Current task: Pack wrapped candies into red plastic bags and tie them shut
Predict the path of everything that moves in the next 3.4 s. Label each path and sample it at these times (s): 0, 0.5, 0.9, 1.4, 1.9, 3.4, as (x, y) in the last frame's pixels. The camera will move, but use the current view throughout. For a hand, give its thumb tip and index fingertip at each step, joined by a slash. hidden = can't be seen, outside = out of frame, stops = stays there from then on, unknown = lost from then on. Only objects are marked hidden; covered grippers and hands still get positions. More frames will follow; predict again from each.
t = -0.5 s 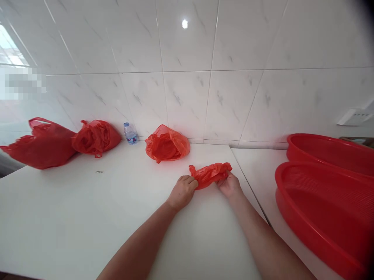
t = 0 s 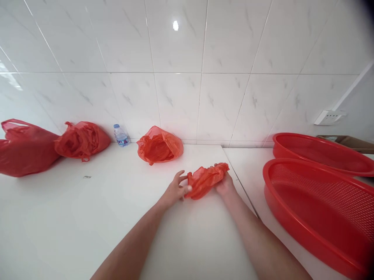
crumpled empty red plastic bag: (206, 180) (186, 171) (188, 171) (193, 168) (196, 171) (195, 180)
left hand: (190, 188)/(185, 172) (176, 174)/(177, 180) (174, 174)/(176, 178) (173, 175)/(165, 167) (177, 178)/(178, 183) (174, 173)/(171, 171)
right hand: (218, 166)/(217, 171) (207, 171)/(201, 172) (204, 180)/(202, 172) (215, 168)/(215, 169) (218, 168)/(219, 164) (204, 175)/(204, 175)

